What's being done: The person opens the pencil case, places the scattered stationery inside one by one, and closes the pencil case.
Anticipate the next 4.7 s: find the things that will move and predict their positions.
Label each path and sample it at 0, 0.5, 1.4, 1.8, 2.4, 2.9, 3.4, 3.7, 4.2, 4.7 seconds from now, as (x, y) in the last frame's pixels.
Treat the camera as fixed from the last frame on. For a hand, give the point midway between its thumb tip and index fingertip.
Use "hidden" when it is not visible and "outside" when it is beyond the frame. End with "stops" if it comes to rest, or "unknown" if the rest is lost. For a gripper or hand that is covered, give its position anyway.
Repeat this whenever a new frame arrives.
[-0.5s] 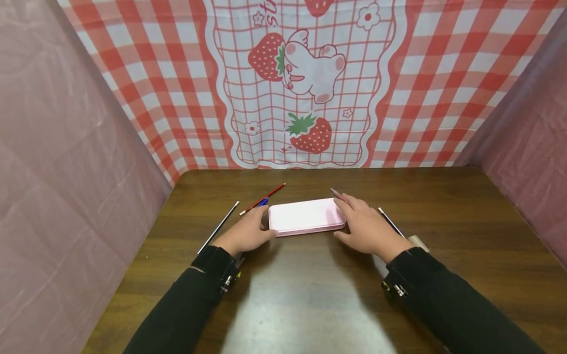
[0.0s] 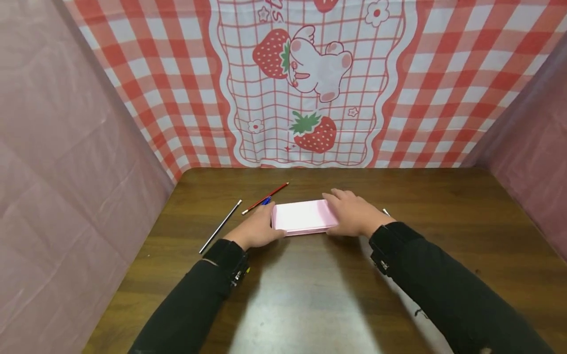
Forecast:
pink pencil case: (304, 217) (303, 217) (309, 215) (313, 226) (311, 241) (313, 241) (306, 245) stops
left hand: (287, 217) (286, 221) (284, 215) (282, 224) (285, 235) (291, 239) (308, 254) (311, 255) (314, 256) (318, 253)
right hand: (330, 212) (326, 215) (332, 212) (337, 223) (335, 240) (339, 242) (330, 248) (326, 253) (320, 265) (315, 261)

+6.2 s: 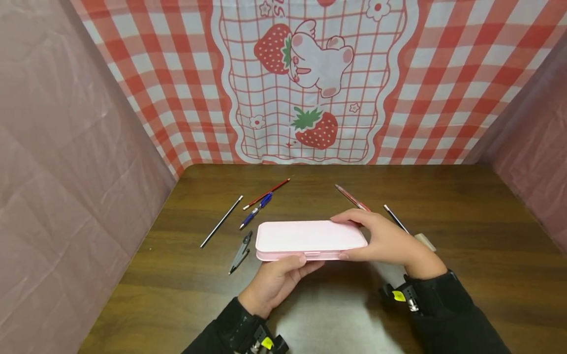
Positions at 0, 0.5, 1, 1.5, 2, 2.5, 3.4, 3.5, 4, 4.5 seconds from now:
pink pencil case: (311, 240) (325, 233) (323, 234) (320, 244) (320, 252) (320, 254) (322, 252) (321, 251) (321, 243) (321, 241)
left hand: (314, 246) (296, 231) (296, 233) (294, 241) (297, 249) stops
right hand: (340, 235) (354, 230) (352, 226) (349, 234) (347, 236) (347, 236) (360, 232) (359, 230) (357, 220) (353, 223)

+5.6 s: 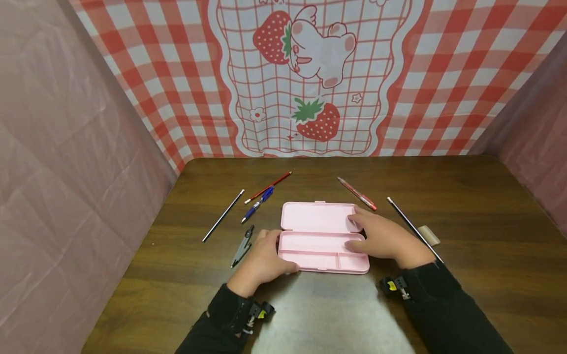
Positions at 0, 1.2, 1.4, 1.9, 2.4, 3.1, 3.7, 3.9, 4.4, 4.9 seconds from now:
beige eraser: (429, 235) (429, 235) (429, 235) (429, 235) (429, 235) (427, 235) (426, 232) (429, 224) (394, 213) (365, 226)

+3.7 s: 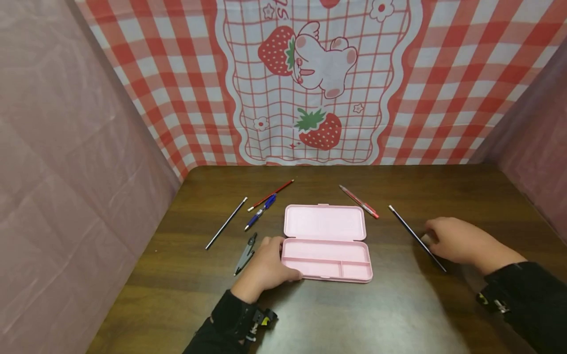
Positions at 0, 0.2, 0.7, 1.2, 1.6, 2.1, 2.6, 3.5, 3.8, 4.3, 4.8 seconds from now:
beige eraser: (427, 239) (430, 232) (395, 220) (367, 233) (357, 250) (352, 260) (351, 266) (350, 270) stops
right hand: (429, 240) (431, 233) (397, 221) (368, 233) (355, 248) (350, 258) (350, 265) (351, 269) (352, 268) (373, 239) (403, 222)

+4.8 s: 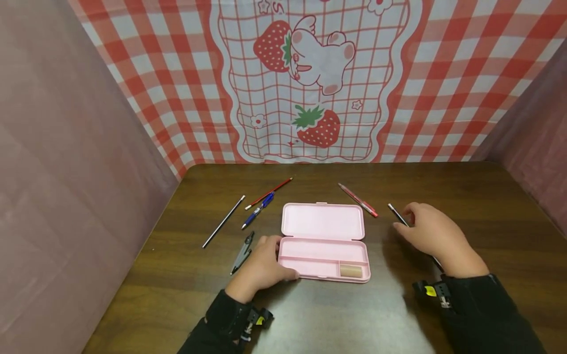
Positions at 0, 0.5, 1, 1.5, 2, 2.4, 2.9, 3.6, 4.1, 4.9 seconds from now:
black and silver striped pencil: (405, 223) (410, 230) (410, 229) (411, 226) (402, 222) (389, 221) (370, 230) (339, 235) (322, 246) (318, 253)
right hand: (402, 221) (411, 229) (414, 232) (416, 227) (405, 223) (393, 224) (374, 230) (350, 242) (338, 253) (332, 253)

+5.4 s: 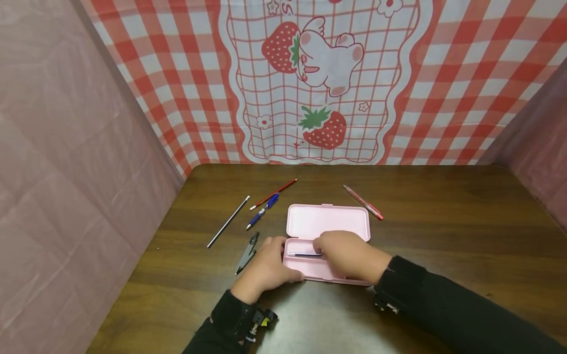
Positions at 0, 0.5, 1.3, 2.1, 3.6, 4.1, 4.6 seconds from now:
red pen: (364, 203) (364, 203) (364, 203) (364, 203) (362, 200) (363, 194) (362, 185)
right hand: (330, 255) (331, 258) (328, 258) (356, 204) (368, 202) (366, 198) (364, 187)

